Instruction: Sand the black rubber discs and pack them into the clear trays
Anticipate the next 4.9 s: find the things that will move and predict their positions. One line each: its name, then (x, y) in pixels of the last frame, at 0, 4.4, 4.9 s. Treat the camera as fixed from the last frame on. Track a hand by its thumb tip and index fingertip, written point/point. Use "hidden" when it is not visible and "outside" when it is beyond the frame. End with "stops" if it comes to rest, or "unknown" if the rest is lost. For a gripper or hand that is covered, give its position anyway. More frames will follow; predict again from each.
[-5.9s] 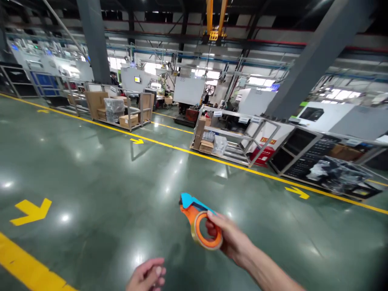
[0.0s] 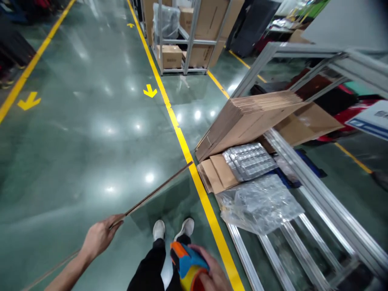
blue and orange tape dispenser with yellow roll: (190, 266) hidden (202, 192)
brown cardboard box: (121, 218) (175, 195) (176, 195)
left hand: (123, 218)/(127, 214) (146, 191)/(140, 187) (147, 191)/(143, 187)

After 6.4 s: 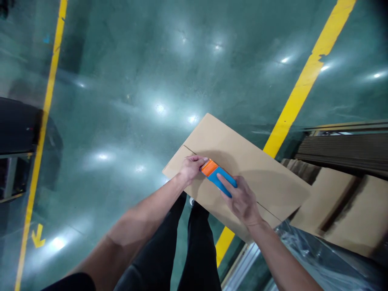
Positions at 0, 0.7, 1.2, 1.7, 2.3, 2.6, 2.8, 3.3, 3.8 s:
blue and orange tape dispenser with yellow roll: (218, 177) (206, 165) (207, 167) (206, 168) (215, 171) (300, 242) (306, 244) (288, 226) (288, 226)
brown cardboard box: (235, 178) (235, 178) hidden hidden (236, 177) (238, 184) (244, 188) (250, 192) (216, 172)
left hand: (209, 156)/(208, 162) (171, 129)/(170, 133) unknown
right hand: (223, 187)/(217, 174) (209, 176)/(206, 160) (212, 178)/(206, 161) (212, 178)/(205, 161) (223, 189)/(216, 169) (308, 259)/(292, 235) (319, 264)/(304, 242) (301, 242)/(288, 225) (299, 241)/(287, 224)

